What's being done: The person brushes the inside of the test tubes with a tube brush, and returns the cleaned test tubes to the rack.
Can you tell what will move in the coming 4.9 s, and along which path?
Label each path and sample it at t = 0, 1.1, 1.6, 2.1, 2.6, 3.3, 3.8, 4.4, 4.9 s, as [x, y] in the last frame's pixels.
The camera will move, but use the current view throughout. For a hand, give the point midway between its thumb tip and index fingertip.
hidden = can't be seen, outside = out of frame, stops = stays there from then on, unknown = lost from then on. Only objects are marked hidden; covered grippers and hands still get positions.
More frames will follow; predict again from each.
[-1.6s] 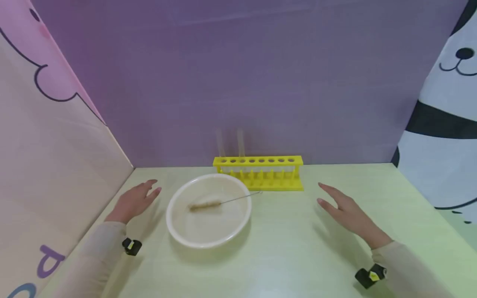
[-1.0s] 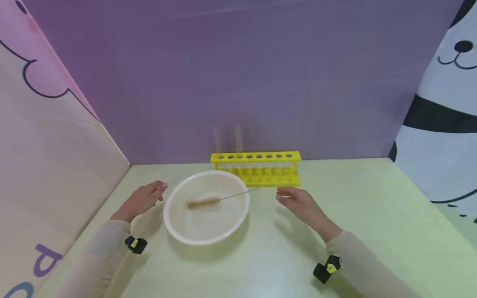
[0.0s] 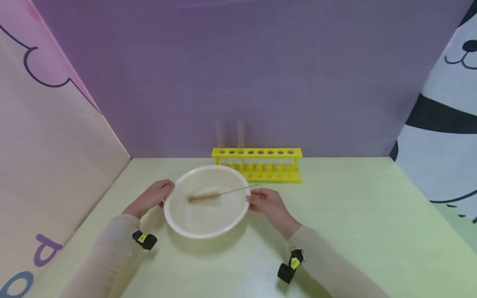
white plastic basin: [206, 202] [211, 202] [221, 202] [234, 203] [244, 203] [256, 202] [260, 203] stops
wire test tube brush: [223, 194] [226, 193] [235, 193] [246, 194] [255, 193] [266, 193] [269, 194] stops
left hand: [177, 187] [180, 186] [189, 188] [200, 190] [208, 191] [219, 190] [222, 190] stops
right hand: [249, 195] [252, 196] [263, 196] [275, 195] [284, 194] [295, 194] [300, 194] stops

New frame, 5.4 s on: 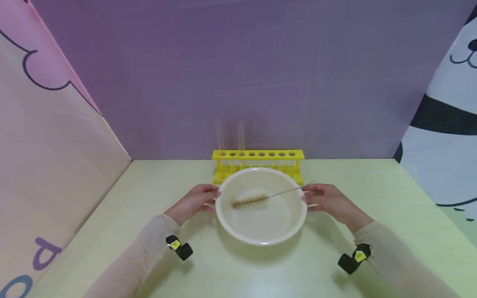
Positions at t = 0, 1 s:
left hand: [222, 192] [216, 155]

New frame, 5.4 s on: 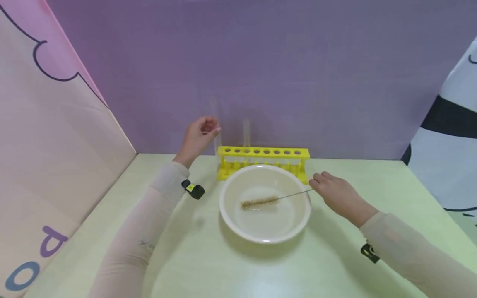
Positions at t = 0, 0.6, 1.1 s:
clear glass test tube: [215, 129] [220, 144] [223, 152]
left hand: [220, 126] [224, 144] [229, 157]

